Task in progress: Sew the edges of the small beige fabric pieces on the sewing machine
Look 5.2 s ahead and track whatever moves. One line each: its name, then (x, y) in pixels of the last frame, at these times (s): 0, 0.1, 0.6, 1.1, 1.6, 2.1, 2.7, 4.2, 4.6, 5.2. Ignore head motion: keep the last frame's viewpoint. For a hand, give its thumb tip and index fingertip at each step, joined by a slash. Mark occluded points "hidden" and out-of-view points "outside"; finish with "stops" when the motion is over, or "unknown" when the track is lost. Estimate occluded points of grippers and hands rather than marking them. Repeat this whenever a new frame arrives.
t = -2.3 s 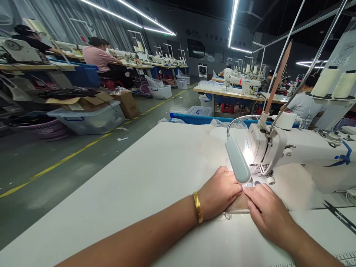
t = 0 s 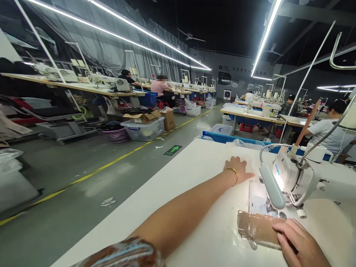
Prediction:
small sheer beige fabric piece: (244, 156) (242, 153) (249, 149) hidden hidden hidden hidden hidden hidden hidden
small sheer beige fabric piece: hidden hidden hidden hidden (330, 223) (331, 225) outside outside (271, 236) (272, 233)
right hand: (281, 235)/(273, 232) (281, 234)/(273, 234) (284, 235)/(279, 242) outside (346, 253)/(341, 252) (342, 260)/outside outside outside (274, 235)/(277, 241) (278, 231)/(277, 234)

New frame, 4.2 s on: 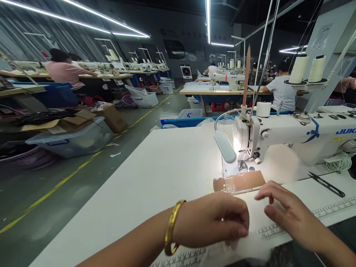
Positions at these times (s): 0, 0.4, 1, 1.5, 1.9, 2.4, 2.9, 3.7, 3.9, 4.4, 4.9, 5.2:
small sheer beige fabric piece: (253, 225) (235, 190) (237, 187) (237, 186) (237, 188) (232, 189) (230, 184) (235, 181) (235, 180) (236, 179) (238, 176) (238, 174)
left hand: (248, 223)/(240, 229) (233, 186)/(228, 188) (239, 181)/(231, 185) (237, 181)/(232, 187) (237, 183)/(231, 188) (236, 179)/(229, 175) unknown
right hand: (260, 210)/(255, 210) (237, 189)/(242, 191) (242, 184)/(243, 186) (243, 183)/(245, 186) (243, 185)/(247, 190) (248, 191)/(251, 195) (251, 185)/(241, 188) (247, 183)/(238, 183) (246, 183)/(239, 185) (246, 183)/(239, 185) (246, 181)/(238, 180) (246, 182)/(237, 181)

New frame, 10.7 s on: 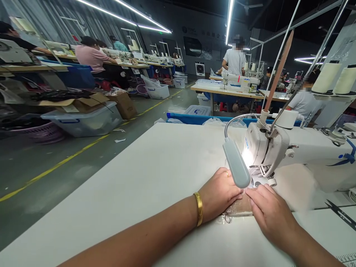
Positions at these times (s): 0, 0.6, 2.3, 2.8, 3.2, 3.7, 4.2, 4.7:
small sheer beige fabric piece: (245, 188) (246, 189) (233, 181) (229, 180) hidden hidden hidden hidden
small sheer beige fabric piece: hidden hidden hidden hidden hidden (295, 182) (296, 185) (271, 228)
left hand: (242, 192)/(240, 197) (240, 185)/(241, 187) (230, 174)/(223, 181) (230, 171)/(228, 179) unknown
right hand: (257, 200)/(245, 195) (257, 192)/(252, 181) (256, 196)/(251, 201) (257, 197)/(250, 203) (279, 207)/(273, 207) (298, 195)/(296, 200) (299, 195)/(298, 200) (291, 234)/(285, 238)

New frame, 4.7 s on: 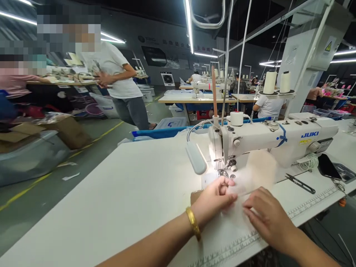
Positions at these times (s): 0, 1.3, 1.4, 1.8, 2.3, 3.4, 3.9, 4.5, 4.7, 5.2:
small sheer beige fabric piece: (236, 206) (215, 221) (206, 239) (193, 259) (206, 245) (206, 241) (204, 215) (207, 202) stops
left hand: (241, 195)/(233, 187) (189, 204)/(198, 214) (183, 223)/(188, 238) (173, 235)/(179, 250) (191, 227)/(196, 252) (205, 214)/(200, 219) (205, 196)/(198, 204) (207, 193)/(200, 201) (207, 193)/(200, 201) (208, 193)/(203, 201)
right hand: (250, 205)/(247, 209) (239, 217)/(232, 224) (234, 240)/(227, 252) outside (222, 237)/(214, 217) (227, 252)/(229, 259) (207, 206)/(212, 203) (213, 202)/(217, 203) (214, 198)/(217, 201) (215, 194)/(219, 199)

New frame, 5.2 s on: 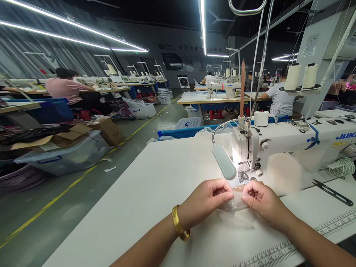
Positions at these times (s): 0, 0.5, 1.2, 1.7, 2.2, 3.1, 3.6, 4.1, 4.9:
small sheer beige fabric piece: (236, 202) (236, 202) (236, 202) (230, 207) (234, 202) (238, 196) (238, 196) (239, 194) (239, 192)
left hand: (235, 194)/(230, 202) (235, 194)/(232, 202) (236, 196)/(231, 202) (233, 197)/(224, 198) (239, 193)/(234, 189) (242, 191)/(240, 189) (240, 192)/(241, 188) (239, 193)/(238, 186) (238, 192)/(237, 186)
right hand: (241, 196)/(244, 201) (241, 196)/(245, 199) (243, 196)/(247, 200) (244, 213)/(251, 220) (252, 200)/(247, 206) (255, 199)/(243, 202) (254, 198)/(242, 199) (253, 196)/(242, 196) (251, 196)/(241, 196)

